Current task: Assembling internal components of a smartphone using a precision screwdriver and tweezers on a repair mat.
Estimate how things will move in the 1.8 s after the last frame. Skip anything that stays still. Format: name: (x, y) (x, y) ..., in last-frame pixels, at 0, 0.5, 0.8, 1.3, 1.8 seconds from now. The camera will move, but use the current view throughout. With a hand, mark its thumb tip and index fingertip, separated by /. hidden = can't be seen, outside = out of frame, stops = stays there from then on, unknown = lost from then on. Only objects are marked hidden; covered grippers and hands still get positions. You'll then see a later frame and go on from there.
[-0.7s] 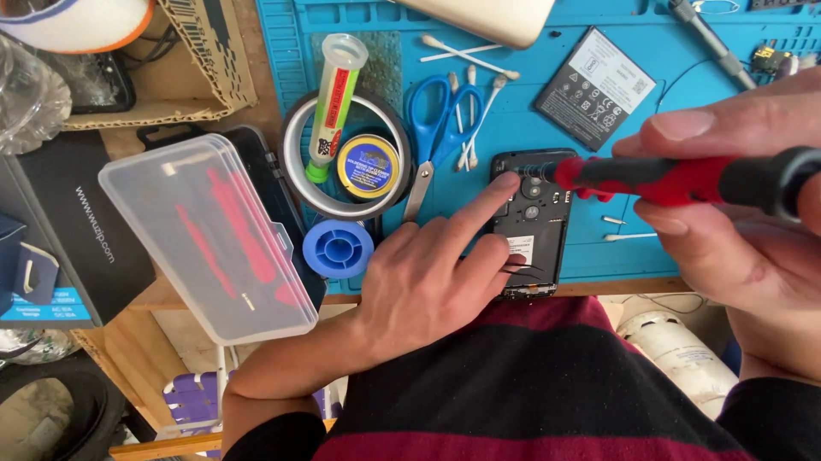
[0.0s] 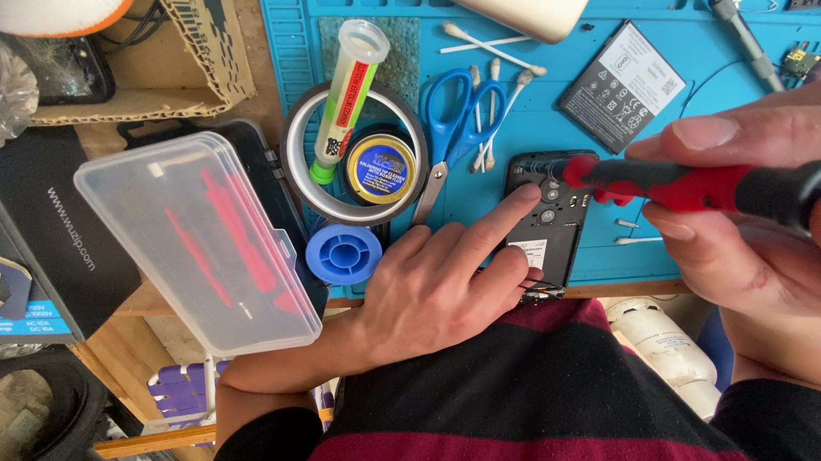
red and black precision screwdriver: (680, 184) (669, 212) (651, 223) (628, 243) (610, 243)
right hand: (657, 217)/(688, 114) (701, 249)/(693, 161) (707, 258)/(660, 172) (653, 288)/(672, 190) (657, 305)/(625, 198)

